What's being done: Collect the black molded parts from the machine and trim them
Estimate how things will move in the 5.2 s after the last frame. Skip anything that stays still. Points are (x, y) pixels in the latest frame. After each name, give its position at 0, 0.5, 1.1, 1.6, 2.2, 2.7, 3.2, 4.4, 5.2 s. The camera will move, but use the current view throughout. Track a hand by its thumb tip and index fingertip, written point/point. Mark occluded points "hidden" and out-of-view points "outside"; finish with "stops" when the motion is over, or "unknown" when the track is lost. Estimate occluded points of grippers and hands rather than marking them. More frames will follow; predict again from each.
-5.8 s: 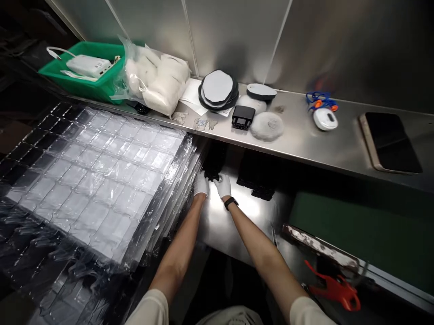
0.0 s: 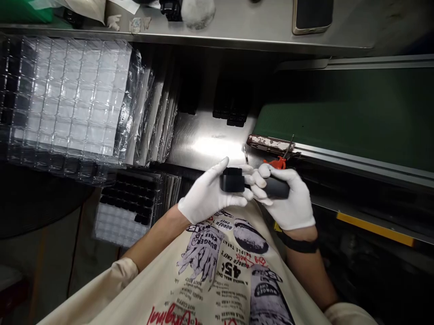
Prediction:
black molded plastic housing: (233, 181) (245, 176) (249, 174) (248, 172) (248, 173) (251, 171) (253, 172) (243, 175) (229, 175)
black molded plastic housing: (275, 187) (281, 181) (283, 182) (295, 183) (279, 179) (277, 175) (286, 176) (270, 179) (279, 181)
left hand: (229, 157)/(254, 171) (244, 146)/(267, 164) (247, 145)/(266, 170) (245, 144)/(257, 173) (245, 147)/(257, 175) (259, 158)/(254, 172) (265, 159)/(261, 173) (231, 151)/(258, 164) (228, 158)/(250, 160)
right hand: (273, 168)/(268, 178) (291, 149)/(273, 174) (316, 156)/(278, 177) (333, 155)/(289, 172) (309, 151)/(270, 173) (301, 153)/(270, 164) (298, 156)/(275, 168) (298, 161)/(259, 161) (282, 170)/(273, 162)

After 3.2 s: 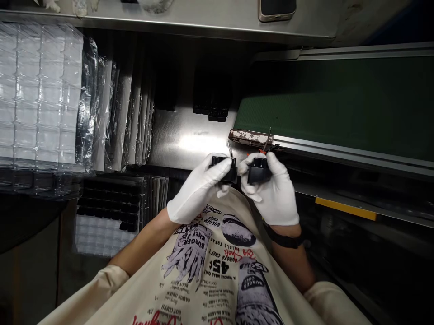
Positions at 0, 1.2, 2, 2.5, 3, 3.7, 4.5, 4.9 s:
black molded plastic housing: (225, 170) (218, 173) (201, 174) (209, 181) (217, 181) (222, 175) (220, 169) (218, 167)
black molded plastic housing: (259, 171) (245, 174) (252, 176) (248, 184) (255, 181) (257, 177) (251, 174) (247, 170)
left hand: (235, 155)/(235, 170) (201, 149)/(233, 160) (197, 157)/(222, 157) (203, 159)/(228, 165) (211, 157)/(236, 165) (217, 154)/(234, 162) (228, 161)/(238, 153) unknown
right hand: (268, 149)/(249, 164) (269, 155)/(235, 157) (252, 166)/(247, 157) (248, 166)/(244, 170) (266, 155)/(246, 168) (269, 156)/(248, 162) (252, 166)/(243, 154) (256, 158)/(242, 148)

